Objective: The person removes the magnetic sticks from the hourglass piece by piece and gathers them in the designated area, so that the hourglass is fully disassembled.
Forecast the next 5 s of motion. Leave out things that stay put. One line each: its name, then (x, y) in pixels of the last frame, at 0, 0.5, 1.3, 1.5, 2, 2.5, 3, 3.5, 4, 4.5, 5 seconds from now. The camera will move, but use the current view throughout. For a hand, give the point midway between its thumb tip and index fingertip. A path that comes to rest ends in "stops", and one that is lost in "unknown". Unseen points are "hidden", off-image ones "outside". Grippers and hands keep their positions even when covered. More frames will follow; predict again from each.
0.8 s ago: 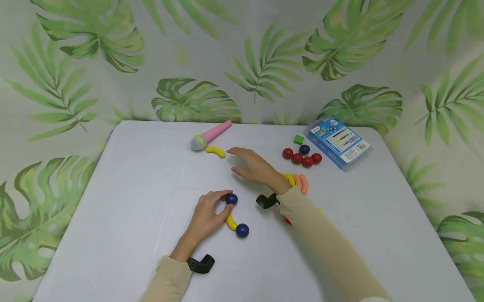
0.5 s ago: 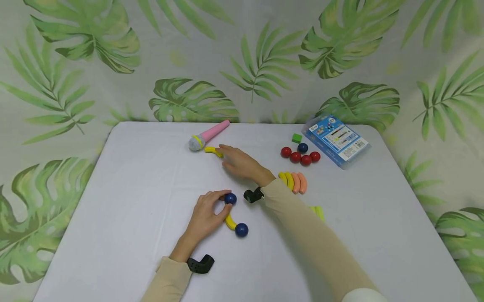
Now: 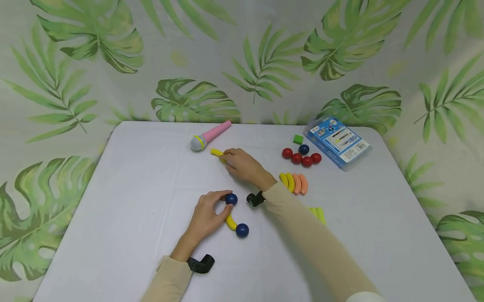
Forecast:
yellow curved magnetic stick: (219, 154) (231, 160) (255, 173) (259, 177) (272, 184) (276, 186) stops
dark blue magnetic ball: (242, 230) (242, 230) (242, 230) (242, 230) (242, 230) (242, 230) (242, 230) (244, 228) (257, 204) (281, 149) (291, 142)
right hand: (227, 162) (236, 169) (254, 175) (258, 179) (271, 185) (275, 186) (259, 199) (245, 231) (258, 204) (283, 150) (294, 141)

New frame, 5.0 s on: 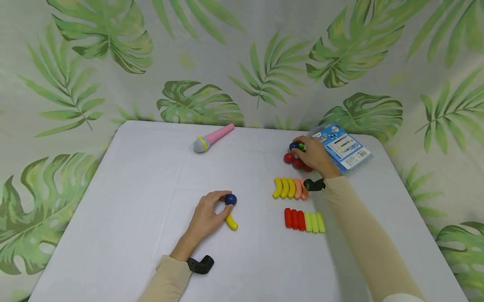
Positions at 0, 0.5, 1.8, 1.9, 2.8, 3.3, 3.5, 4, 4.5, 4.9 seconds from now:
dark blue magnetic ball: (231, 200) (231, 200) (243, 200) (245, 196) (313, 151) stops
yellow curved magnetic stick: (231, 221) (231, 221) (232, 214) (232, 214) (231, 213) (232, 213) (231, 213) (231, 213) (230, 216) (239, 215)
left hand: (235, 200) (236, 200) (239, 208) (239, 208) (239, 208) (239, 208) (239, 208) (239, 208) (227, 192) (229, 194)
right hand: (296, 145) (297, 145) (246, 200) (248, 197) (306, 150) (318, 150) (317, 151) (303, 155) (238, 210) (243, 214)

